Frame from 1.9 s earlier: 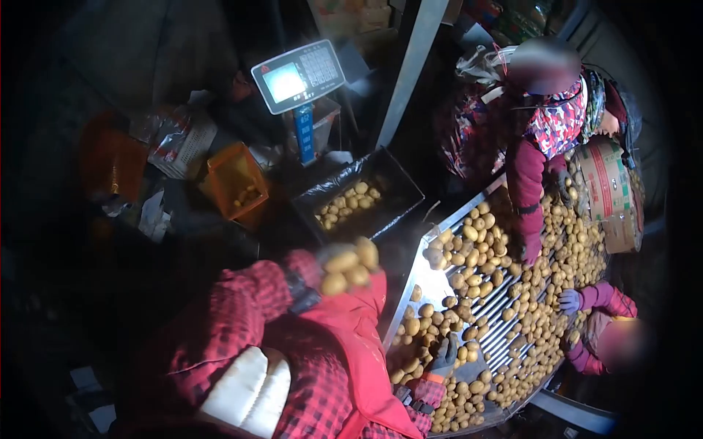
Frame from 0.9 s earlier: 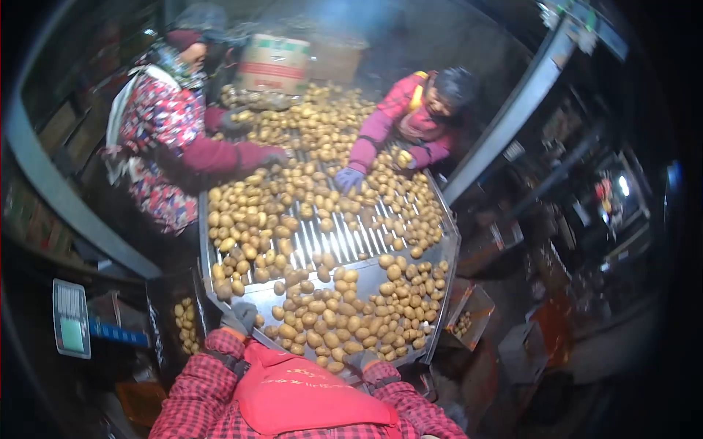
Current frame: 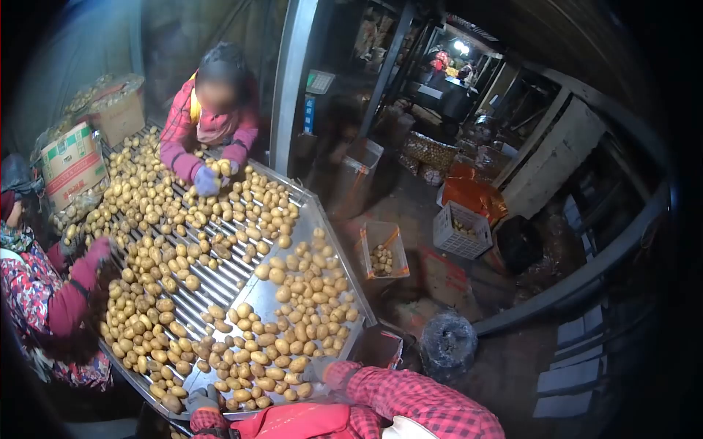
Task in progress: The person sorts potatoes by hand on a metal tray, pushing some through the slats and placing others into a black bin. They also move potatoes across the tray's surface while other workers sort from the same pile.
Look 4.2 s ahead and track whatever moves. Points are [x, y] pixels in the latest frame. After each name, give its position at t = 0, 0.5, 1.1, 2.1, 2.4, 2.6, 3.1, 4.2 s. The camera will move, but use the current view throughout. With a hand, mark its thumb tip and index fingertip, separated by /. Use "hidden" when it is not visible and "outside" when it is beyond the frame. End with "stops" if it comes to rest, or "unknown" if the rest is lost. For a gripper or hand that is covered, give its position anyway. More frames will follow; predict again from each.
right hand: [299, 380]/[308, 373] [302, 377]/[310, 372] [310, 378]/[302, 377] [317, 374]/[310, 373] [306, 378]/[308, 376] [306, 370]/[305, 369] [254, 409]/[229, 390] [479, 203]/[491, 165]

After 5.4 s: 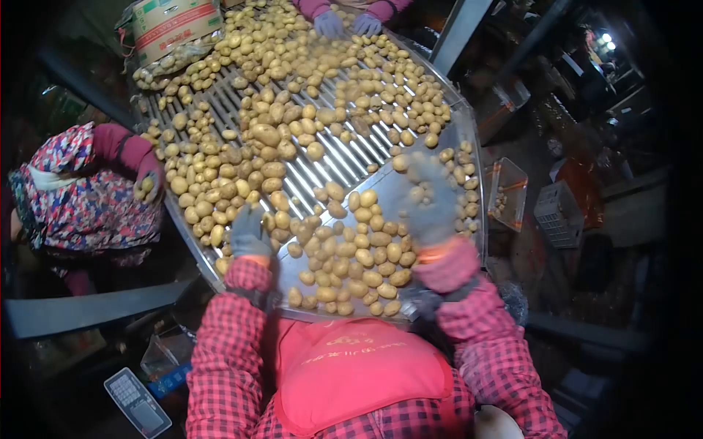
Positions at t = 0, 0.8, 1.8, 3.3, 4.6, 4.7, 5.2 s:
pile of yellow potatoes: [351, 258] [341, 252] [362, 269] [373, 259] stops
left hand: [262, 229]/[262, 213] [284, 249]/[281, 241] [281, 270]/[266, 266] [278, 272]/[266, 268] [276, 270]/[268, 270] [280, 271]/[273, 269] [337, 282]/[340, 268]
right hand: [431, 204]/[433, 191] [331, 247]/[329, 240] [379, 258]/[387, 229] [400, 210]/[404, 188] [424, 173]/[436, 167] [423, 176]/[435, 168] [354, 250]/[349, 231]

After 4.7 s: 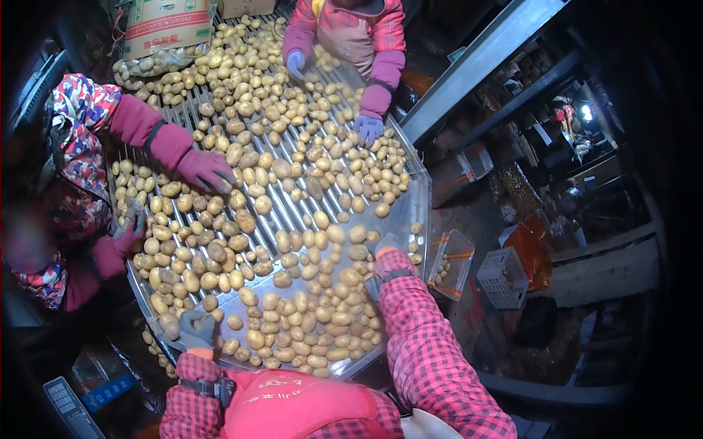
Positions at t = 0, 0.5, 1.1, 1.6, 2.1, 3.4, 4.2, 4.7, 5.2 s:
handful of yellow potatoes: hidden [264, 349] [247, 358] [243, 358] [242, 357] [230, 353] [220, 351] [230, 355] [234, 350]
pile of yellow potatoes: [310, 316] [311, 319] [311, 318] [297, 316] [282, 313] [303, 312] hidden hidden [290, 311]
left hand: [212, 319]/[205, 316] [265, 345]/[270, 331] [236, 342]/[248, 334] [232, 339]/[247, 332] [229, 343]/[246, 336] [214, 341]/[236, 336] [198, 338]/[221, 341] [214, 335]/[240, 342] [215, 332]/[240, 340]
right hand: [366, 244]/[380, 237] [285, 319]/[282, 299] [310, 270]/[311, 260] [204, 284]/[198, 263] [226, 267]/[244, 267] [254, 282]/[247, 266] [162, 273]/[169, 262] [166, 279]/[169, 260] [195, 212]/[198, 201]

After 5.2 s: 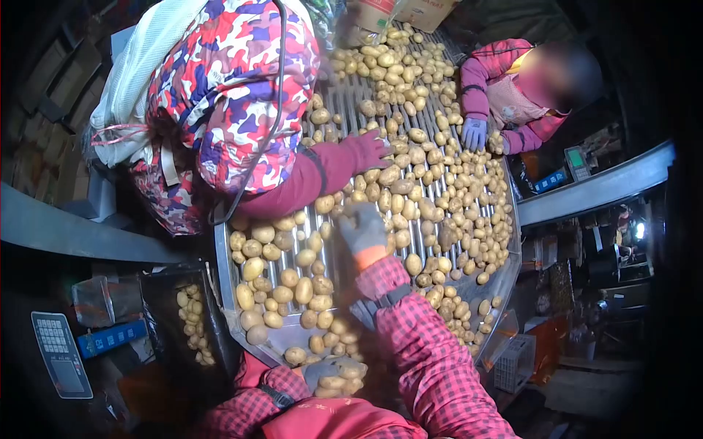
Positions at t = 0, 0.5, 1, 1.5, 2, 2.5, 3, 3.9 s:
handful of yellow potatoes: [341, 381] [341, 382] [332, 388] [341, 389] [349, 384] [361, 402] hidden hidden
pile of yellow potatoes: [335, 327] [335, 327] [335, 327] [335, 327] [335, 327] [335, 327] [335, 327] [360, 331]
yellow potato: hidden hidden hidden hidden [446, 392] [505, 380] hidden hidden
left hand: [324, 359]/[351, 373] [326, 365]/[351, 377] [326, 373]/[345, 381] [350, 371]/[362, 382] [358, 374]/[362, 374] [373, 395]/[374, 388] [428, 412]/[436, 394] [384, 385]/[387, 367]
right hand: [341, 222]/[347, 211] [341, 241]/[341, 227] [289, 258]/[279, 234] [295, 273]/[292, 256] [450, 377]/[441, 372] [508, 383]/[506, 376] [427, 390]/[424, 374] [466, 399]/[465, 386]

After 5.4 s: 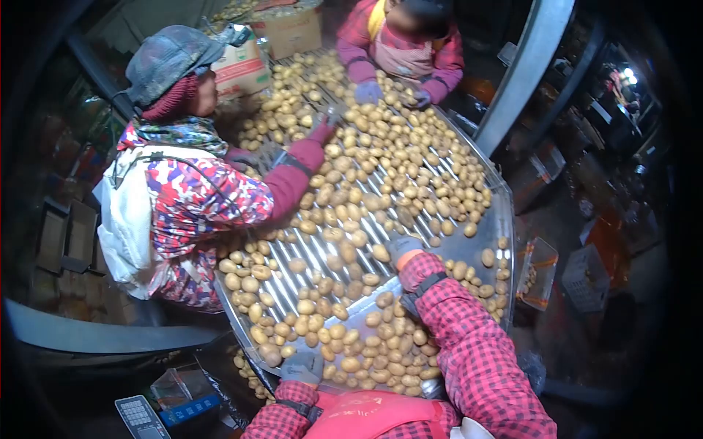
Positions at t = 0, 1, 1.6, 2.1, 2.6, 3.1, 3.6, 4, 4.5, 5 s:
pile of yellow potatoes: [371, 346] [371, 346] [371, 346] [374, 348] [371, 346] [366, 346] [350, 348] [361, 348] [379, 355] [394, 331]
right hand: [394, 254]/[389, 248] [406, 280]/[409, 263] [544, 290]/[559, 285] [400, 327]/[413, 301] [403, 335]/[408, 309] [388, 372]/[389, 347] [318, 356]/[312, 341] [352, 361]/[348, 338] [385, 362]/[385, 338] [440, 291]/[446, 282]

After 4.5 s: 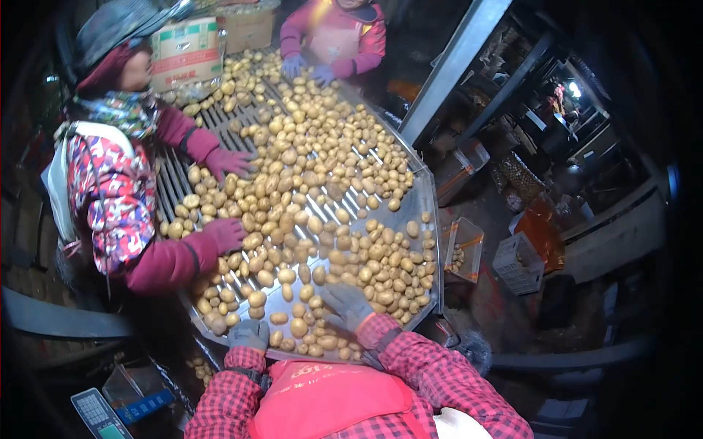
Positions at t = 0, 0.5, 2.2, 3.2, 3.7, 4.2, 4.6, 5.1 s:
pile of yellow potatoes: [321, 318] [334, 299] [306, 319] [321, 317] [326, 314] [334, 319] stops
yellow potato: hidden hidden hidden hidden hidden [299, 326] [297, 321] [317, 352]
left hand: [265, 324]/[259, 332] [268, 322]/[258, 328] [299, 346]/[288, 329] [215, 373]/[221, 368] [295, 323]/[307, 326] [283, 320]/[281, 321] [300, 322]/[296, 312] [307, 319]/[329, 326]
right hand: [328, 316]/[325, 292] [371, 255]/[375, 248] [290, 357]/[279, 332] [343, 319]/[342, 317] [329, 309]/[323, 304] [381, 305]/[380, 293] [354, 312]/[346, 299] [328, 325]/[326, 313]

